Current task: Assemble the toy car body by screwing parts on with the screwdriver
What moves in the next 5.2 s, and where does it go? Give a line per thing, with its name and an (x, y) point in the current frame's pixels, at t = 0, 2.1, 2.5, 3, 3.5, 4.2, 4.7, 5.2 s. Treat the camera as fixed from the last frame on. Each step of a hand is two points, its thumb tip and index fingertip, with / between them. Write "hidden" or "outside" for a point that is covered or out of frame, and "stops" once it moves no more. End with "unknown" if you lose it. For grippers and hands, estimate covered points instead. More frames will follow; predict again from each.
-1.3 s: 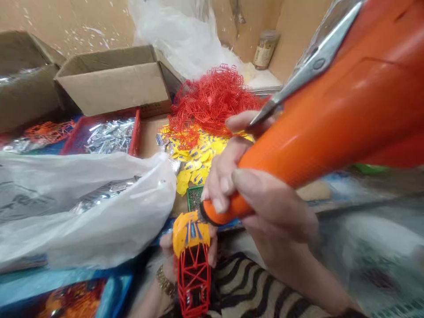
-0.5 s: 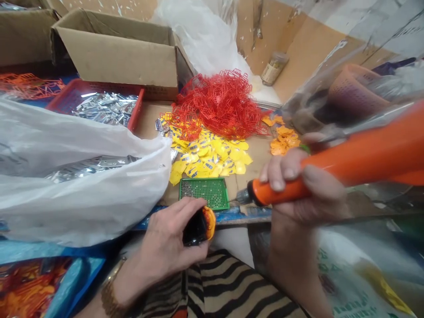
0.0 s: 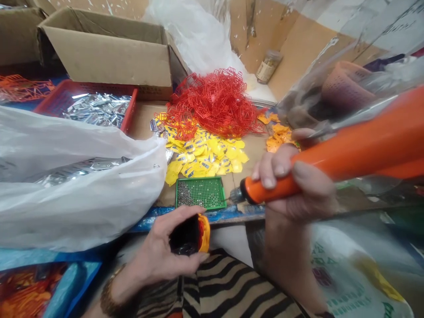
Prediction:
orange electric screwdriver: (348, 150) (322, 162) (332, 143) (359, 135) (373, 128) (354, 134) (355, 134) (362, 141)
red and yellow toy car body: (191, 235) hidden (205, 247) (201, 239) (200, 232) (195, 234) (195, 237) (175, 243)
right hand: (296, 165)/(305, 170) (296, 149)/(286, 143) (283, 150)/(295, 131) (282, 154)/(306, 119) (280, 155)/(290, 135) (271, 159)/(284, 137) (274, 161)/(287, 140) (327, 144)/(302, 115)

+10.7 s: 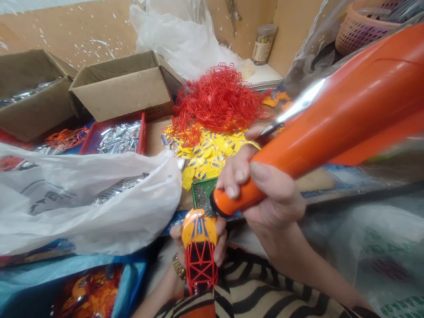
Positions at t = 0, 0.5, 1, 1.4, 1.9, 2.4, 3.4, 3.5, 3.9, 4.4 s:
orange electric screwdriver: (331, 125) (342, 113) (338, 114) (339, 116) (330, 125) (312, 126) (318, 126) (318, 125) (322, 123) (314, 127)
red and yellow toy car body: hidden (201, 248) (195, 251) (199, 248) (197, 244) (197, 240) (199, 240) (199, 239) (199, 240) (203, 247)
right hand: (250, 163)/(259, 151) (268, 149)/(280, 102) (267, 152)/(274, 120) (268, 149)/(279, 112) (246, 152)/(261, 132) (234, 153)/(252, 124) (234, 154)/(253, 126) (234, 154)/(253, 125) (245, 149)/(259, 123) (269, 134)/(265, 114)

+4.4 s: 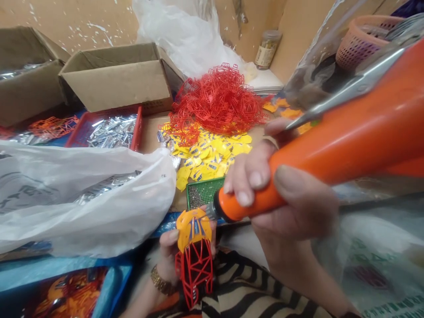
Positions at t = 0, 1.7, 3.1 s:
orange electric screwdriver: hidden (349, 169) (382, 148)
red and yellow toy car body: (195, 254) (202, 250) (207, 235)
left hand: (178, 231)/(210, 228) (193, 225)/(208, 209) (220, 236)/(214, 204)

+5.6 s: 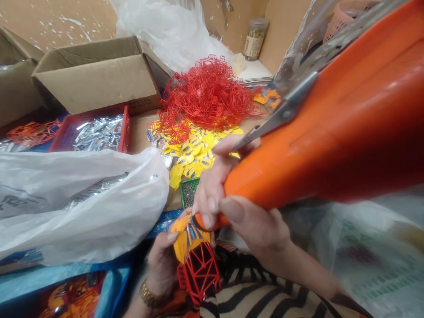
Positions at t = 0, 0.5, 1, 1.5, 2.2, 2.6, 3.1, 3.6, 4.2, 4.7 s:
orange electric screwdriver: hidden hidden hidden hidden (334, 128) (321, 127) (283, 109) (282, 114) (278, 119) (266, 124)
red and yellow toy car body: (195, 256) (195, 261) (195, 260) (190, 265) (195, 236) (194, 234) (192, 252) (193, 258) (181, 256) (175, 248)
left hand: (178, 231)/(178, 232) (180, 240)/(183, 232) (182, 237)/(190, 229) (176, 234)/(197, 232) (212, 247)/(198, 201) (211, 242)/(197, 201) (178, 228)/(195, 203) (181, 241)/(202, 207) (160, 238)/(188, 214) (154, 221)/(183, 208)

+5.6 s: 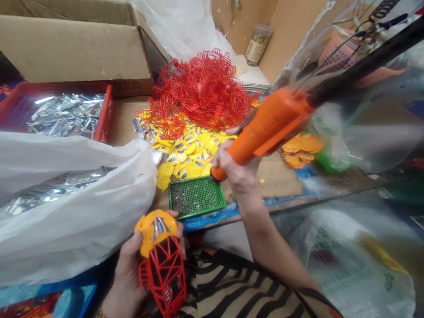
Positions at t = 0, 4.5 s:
orange electric screwdriver: (265, 131) (298, 134)
red and yellow toy car body: (162, 261) (186, 242)
left hand: (141, 229)/(175, 214) (176, 226)/(194, 211)
right hand: (218, 149)/(227, 138) (243, 151)/(250, 137)

